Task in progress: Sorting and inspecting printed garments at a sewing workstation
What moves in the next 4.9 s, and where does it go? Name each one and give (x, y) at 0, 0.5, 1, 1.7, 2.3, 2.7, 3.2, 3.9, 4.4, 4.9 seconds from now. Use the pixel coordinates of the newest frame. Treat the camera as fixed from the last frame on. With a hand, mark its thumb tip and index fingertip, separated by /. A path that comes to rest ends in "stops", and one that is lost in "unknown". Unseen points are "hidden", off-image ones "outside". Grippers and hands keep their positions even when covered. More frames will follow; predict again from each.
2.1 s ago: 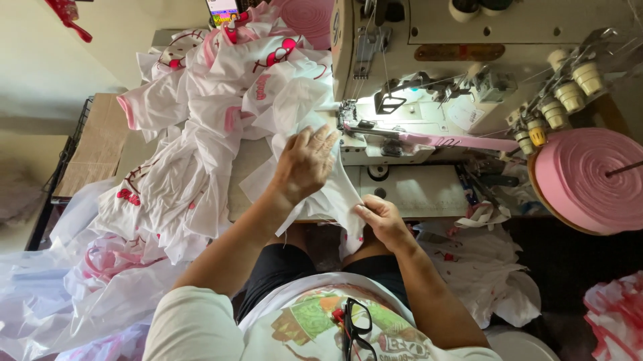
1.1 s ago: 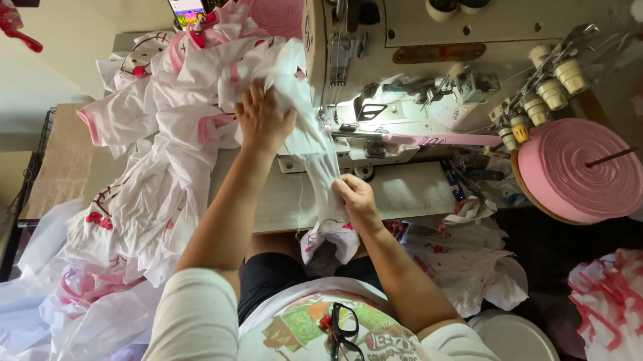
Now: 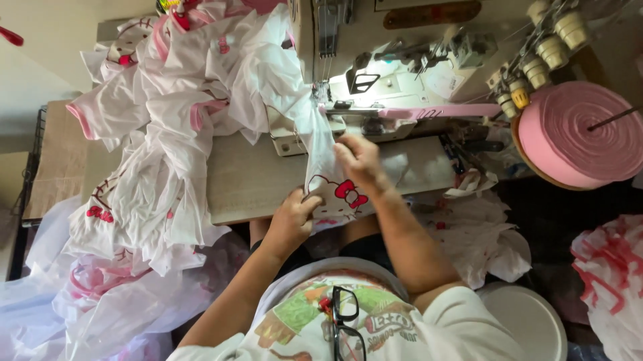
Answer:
white cat-print shirt with pink trim: (323, 165) (303, 154) (292, 105) (274, 71) (295, 165) (324, 177) (225, 159) (276, 145) (284, 136) (295, 139)
left hand: (308, 212)/(320, 204) (278, 170)/(281, 157) (291, 95)/(285, 75) (287, 75)/(289, 65) (292, 187)/(291, 176) (312, 246)/(306, 245) (236, 212)/(236, 193) (315, 140)/(316, 118) (324, 169)/(323, 147) (300, 109)/(294, 86)
right hand: (345, 145)/(340, 146) (338, 163)/(332, 170) (334, 152)/(329, 157) (328, 133)/(320, 125) (300, 184)/(296, 185) (371, 183)/(383, 180) (278, 204)/(278, 189) (354, 175)/(351, 179) (358, 170)/(355, 171) (334, 173)/(331, 175)

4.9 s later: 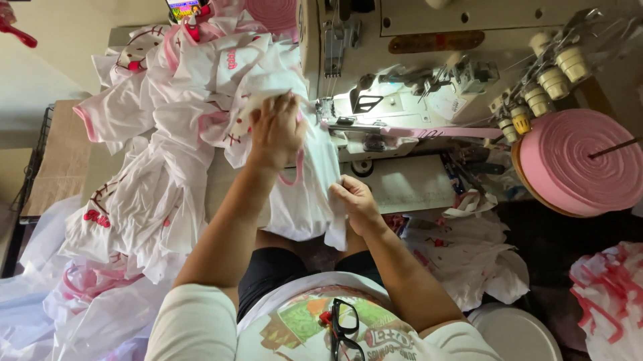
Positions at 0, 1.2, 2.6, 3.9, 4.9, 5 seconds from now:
white cat-print shirt with pink trim: (296, 150) (287, 159) (251, 98) (245, 108) stops
white cat-print shirt with pink trim: (166, 206) (166, 206) (167, 181) (201, 177) (228, 165) (214, 181)
white shirt with red Hello lettering: (104, 218) (104, 218) (103, 222) (170, 213) (171, 219) (171, 219)
left hand: (303, 121)/(298, 98) (268, 196)/(277, 193) (169, 200)/(155, 184) (171, 181)/(164, 178) (217, 196)/(210, 155) (262, 208)/(264, 187)
right hand: (334, 186)/(331, 187) (333, 178)/(338, 156) (236, 135)/(233, 125) (209, 139)/(219, 143) (240, 128)/(238, 126) (231, 195)/(228, 188)

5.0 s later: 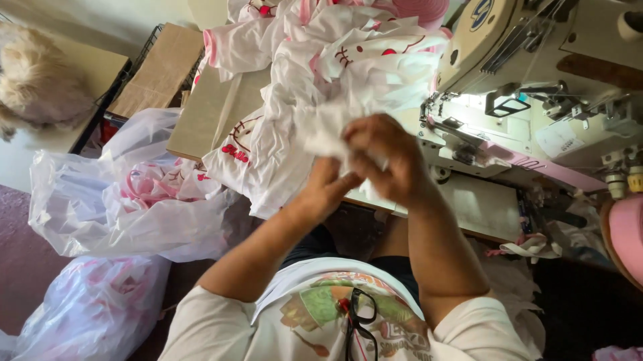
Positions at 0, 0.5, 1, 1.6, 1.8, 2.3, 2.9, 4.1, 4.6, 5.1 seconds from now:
white cat-print shirt with pink trim: (337, 130) (340, 208) (320, 222) (323, 246) (312, 255) (300, 263) (298, 221) (325, 230) (361, 255) (317, 160)
white shirt with red Hello lettering: (249, 155) (249, 155) (249, 155) (249, 155) (249, 155) (249, 155) (247, 109) (238, 122) (222, 177) (222, 177)
dark thread snips on a pink cord: (525, 213) (532, 205) (538, 198) (382, 201) (335, 198) (339, 198) (504, 191) (503, 206) stops
left hand: (353, 174)/(360, 156) (318, 247)/(334, 241) (293, 237)/(301, 234) (300, 245)/(312, 248) (298, 254)/(314, 257) (275, 254)/(290, 258) (285, 129)/(284, 111) (233, 160)/(231, 143) (349, 221)/(364, 208) (240, 108)/(242, 94)
right hand: (357, 147)/(355, 140) (380, 190)/(379, 190) (518, 210)/(524, 209) (389, 208)/(382, 190) (339, 206)/(337, 193) (341, 204)/(343, 199) (503, 199)/(509, 182) (341, 243)/(336, 228) (388, 196)/(358, 181) (419, 211)/(408, 199)

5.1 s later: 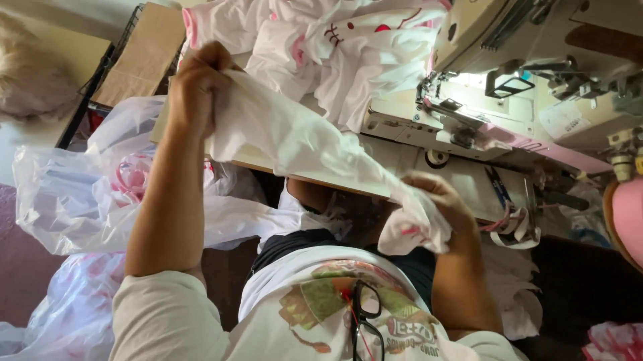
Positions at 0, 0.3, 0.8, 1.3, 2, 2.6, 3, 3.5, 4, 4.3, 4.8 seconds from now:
white cat-print shirt with pink trim: (306, 145) (318, 134) (317, 144) (316, 158) (320, 170) (321, 161) (372, 161) (383, 160) (384, 131) (396, 129) (391, 148)
left hand: (218, 93)/(219, 78) (268, 130)/(271, 108) (240, 139)/(246, 133) (280, 88)/(284, 68) (328, 107)/(324, 103) (315, 105)/(316, 102) (400, 110)/(407, 108) (418, 112)/(423, 93) (374, 111)/(365, 100) (394, 71)/(390, 52) (388, 174)/(409, 151)
right hand: (413, 194)/(401, 183) (430, 147)/(432, 147) (358, 160)/(365, 135) (345, 187)/(344, 186) (361, 190)/(359, 191) (369, 183)/(368, 185) (409, 174)/(406, 180) (411, 171)/(407, 172) (408, 168)/(404, 172) (416, 145)/(415, 154) (412, 154)/(418, 147)

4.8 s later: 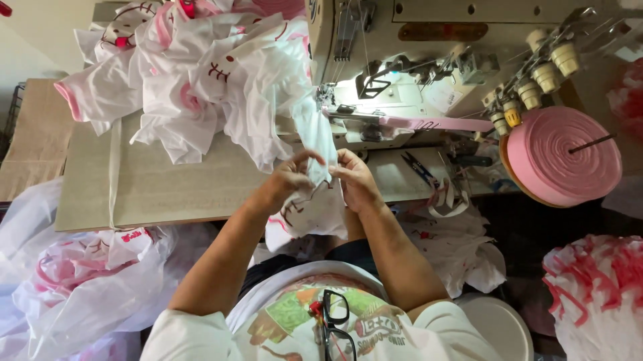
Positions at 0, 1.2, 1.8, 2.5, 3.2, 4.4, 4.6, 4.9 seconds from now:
white cat-print shirt with pink trim: (311, 165) (295, 163) (284, 129) (288, 99) (257, 73) (221, 151) (240, 160) (272, 170)
left hand: (307, 196)/(321, 168) (275, 134)/(279, 137) (245, 165)/(250, 154) (278, 100)/(288, 86) (244, 81)/(247, 83) (197, 183)/(205, 179) (261, 142)/(258, 142) (311, 122)/(315, 114)
right hand: (327, 168)/(332, 160) (330, 152)/(325, 157) (334, 165)/(335, 171) (328, 156)/(333, 131) (327, 154)/(325, 131) (255, 194)/(257, 185) (266, 187)/(268, 182) (323, 174)/(321, 177)

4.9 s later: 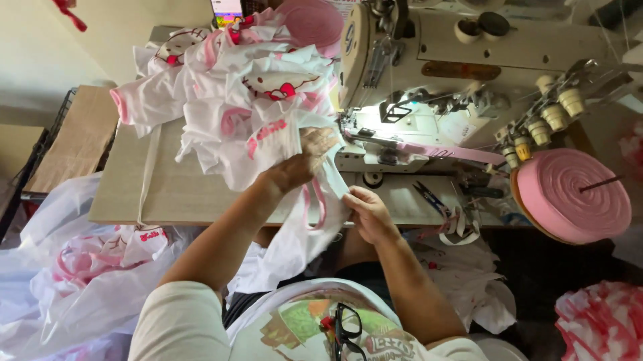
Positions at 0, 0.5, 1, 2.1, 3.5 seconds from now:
white cat-print shirt with pink trim: (296, 186) (321, 178) (310, 161) (308, 150) (287, 148)
left hand: (337, 144)/(341, 137) (329, 164)/(332, 148) (326, 152)/(325, 127) (305, 193)/(311, 192) (224, 115)/(199, 92)
right hand: (344, 194)/(342, 196) (372, 188)/(372, 190) (351, 198)/(350, 200) (355, 183)/(357, 170) (282, 213)/(279, 205)

